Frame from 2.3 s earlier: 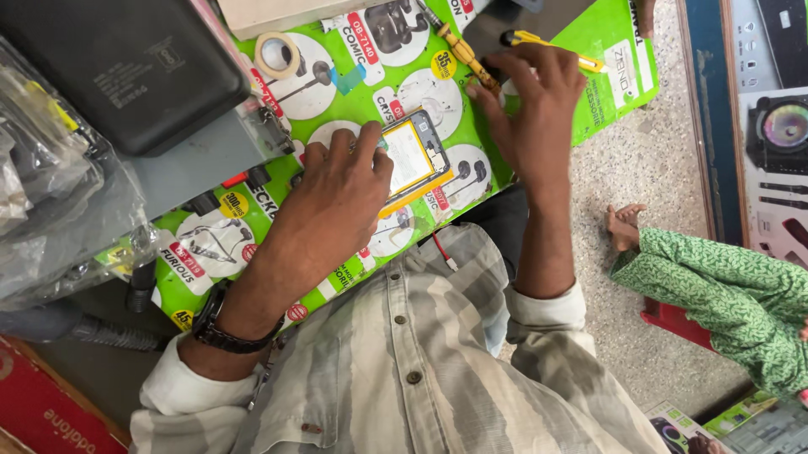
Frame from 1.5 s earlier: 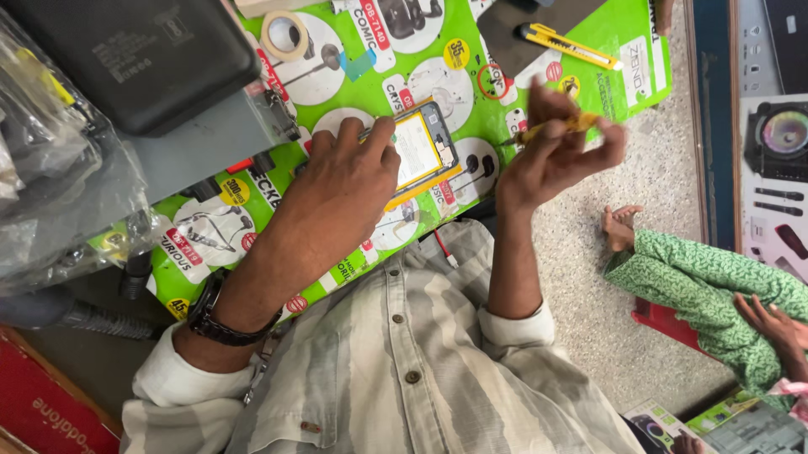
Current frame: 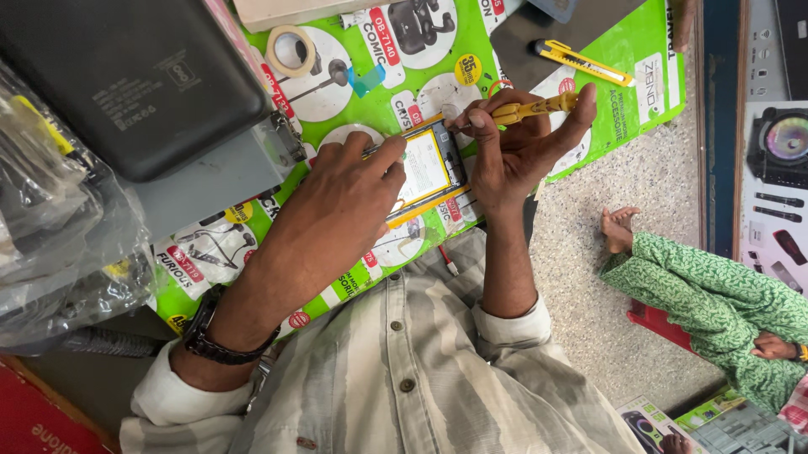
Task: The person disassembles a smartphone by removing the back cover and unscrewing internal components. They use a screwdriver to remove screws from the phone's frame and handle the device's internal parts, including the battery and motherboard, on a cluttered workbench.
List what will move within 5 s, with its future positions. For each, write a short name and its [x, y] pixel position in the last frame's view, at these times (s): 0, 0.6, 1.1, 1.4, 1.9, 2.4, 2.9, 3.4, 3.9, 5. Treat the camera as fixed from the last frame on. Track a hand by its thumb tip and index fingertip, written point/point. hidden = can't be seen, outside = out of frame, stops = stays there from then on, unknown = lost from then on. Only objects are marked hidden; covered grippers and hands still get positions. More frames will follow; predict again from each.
yellow precision screwdriver: [524, 111] [515, 123] [492, 119] [497, 120] [505, 122] [506, 123] [498, 126] [500, 126] [511, 118] [594, 128]
right hand: [479, 114]/[584, 96] [466, 122]/[555, 111] [476, 132]/[525, 98] [493, 122]/[532, 90] [482, 122]/[547, 106] [484, 129]/[551, 102] [487, 130]/[544, 110] [493, 130]/[553, 117] [505, 127]/[560, 111] [542, 111]/[667, 136]

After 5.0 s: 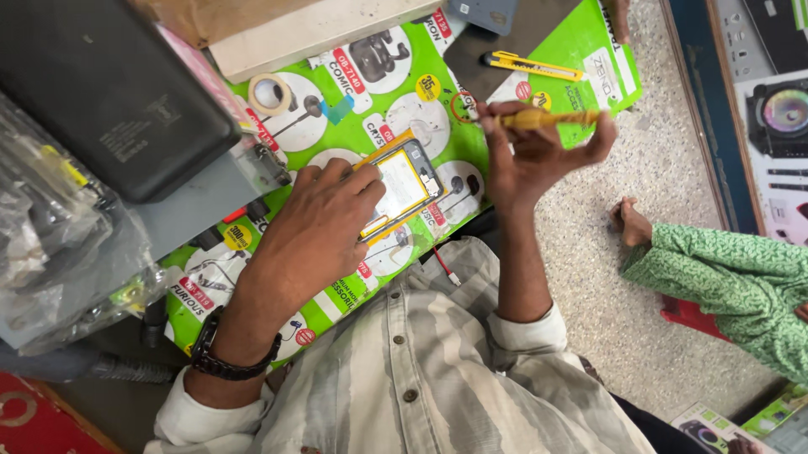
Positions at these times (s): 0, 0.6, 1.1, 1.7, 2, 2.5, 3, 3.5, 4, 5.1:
yellow precision screwdriver: [537, 120] [520, 103] [527, 69] [521, 38] [492, 72] [482, 81] [510, 60] [517, 62] [476, 83] [482, 118]
right hand: [491, 114]/[598, 114] [475, 116]/[568, 89] [478, 87]/[485, 61] [459, 75]/[492, 26] [459, 98]/[544, 63] [447, 105]/[529, 62] [454, 93]/[482, 57] [473, 94]/[476, 54] [446, 101]/[532, 61] [452, 134]/[528, 82]

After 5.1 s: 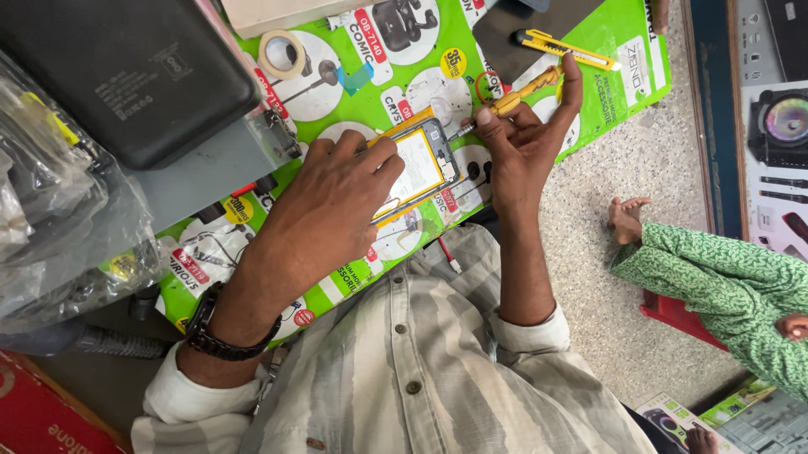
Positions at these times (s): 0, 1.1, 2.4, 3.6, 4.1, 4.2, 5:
yellow precision screwdriver: [513, 100] [490, 150] [498, 132] [526, 128] [561, 78] [552, 77] [561, 25]
right hand: [479, 114]/[568, 65] [462, 156]/[513, 153] [514, 126]/[556, 122] [485, 137]/[573, 117] [522, 83]/[620, 67] [516, 83]/[611, 63] [454, 82]/[550, 1]

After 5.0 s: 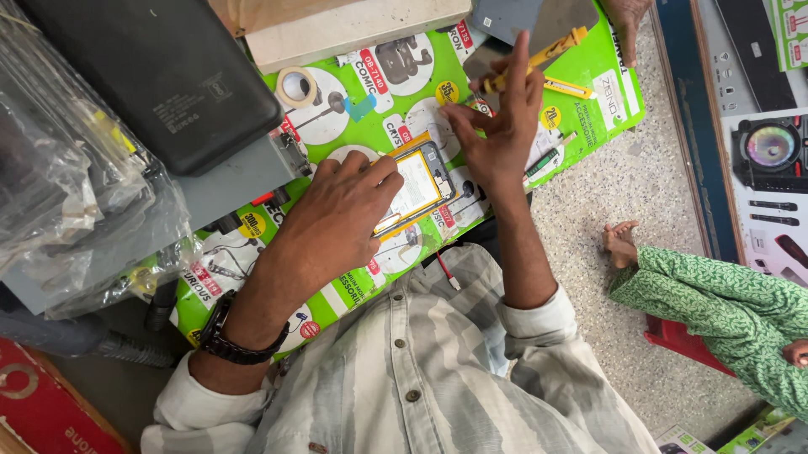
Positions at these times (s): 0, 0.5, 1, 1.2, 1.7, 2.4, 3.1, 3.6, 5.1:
yellow precision screwdriver: [533, 61] [552, 88] [541, 97] [532, 114] [491, 114] [485, 112] [487, 116] [454, 139] [465, 140]
right hand: [444, 111]/[521, 42] [519, 101]/[570, 66] [508, 107]/[601, 87] [504, 124]/[590, 93] [471, 116]/[544, 79] [462, 120]/[537, 78] [457, 124]/[534, 94] [453, 148]/[477, 124] [451, 141]/[499, 132]

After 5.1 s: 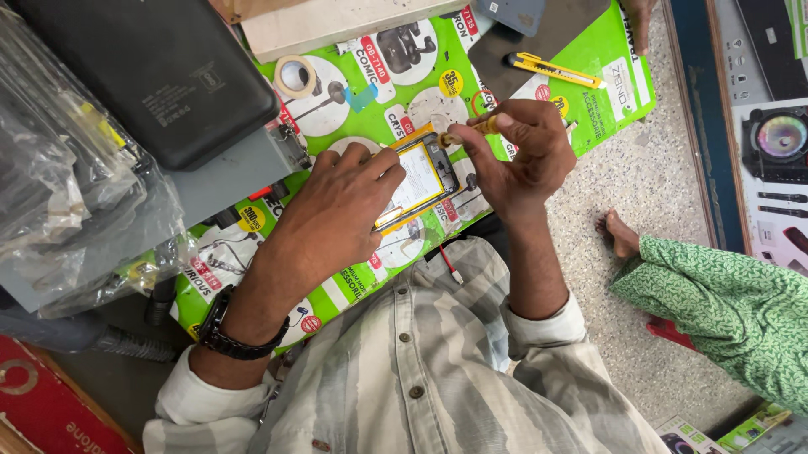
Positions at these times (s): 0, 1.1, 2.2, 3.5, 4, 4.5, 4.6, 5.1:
yellow precision screwdriver: [472, 130] [456, 138] [467, 139] [455, 137] [545, 94] [526, 87] [527, 88] [520, 143]
right hand: [457, 131]/[508, 122] [452, 148]/[459, 113] [445, 151]/[489, 118] [447, 149]/[464, 112] [515, 94]/[617, 87] [492, 91]/[580, 74] [496, 90]/[588, 75] [496, 145]/[581, 119]

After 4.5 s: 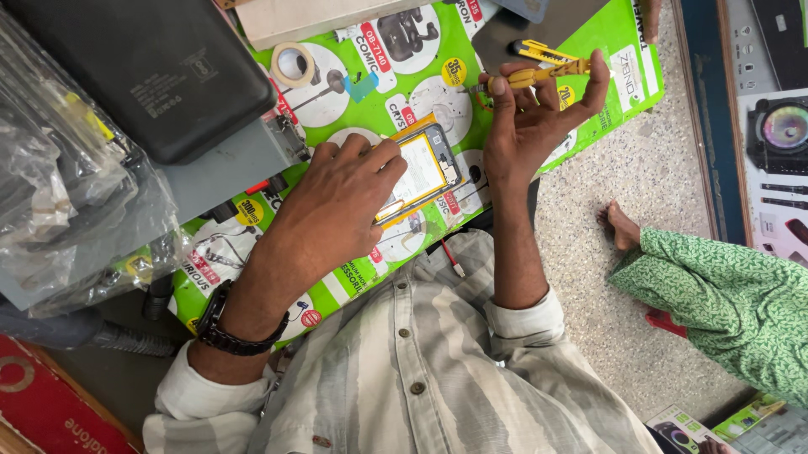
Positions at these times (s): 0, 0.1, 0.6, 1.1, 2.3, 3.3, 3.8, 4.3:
yellow precision screwdriver: [533, 77] [535, 78] [526, 135] [503, 125] [458, 155] [477, 151] stops
right hand: [497, 80]/[590, 64] [502, 80]/[599, 64] [500, 137]/[589, 111] [481, 134]/[553, 89] [452, 168]/[474, 137] [482, 156]/[510, 151] [472, 158]/[501, 151] [468, 164]/[505, 146]

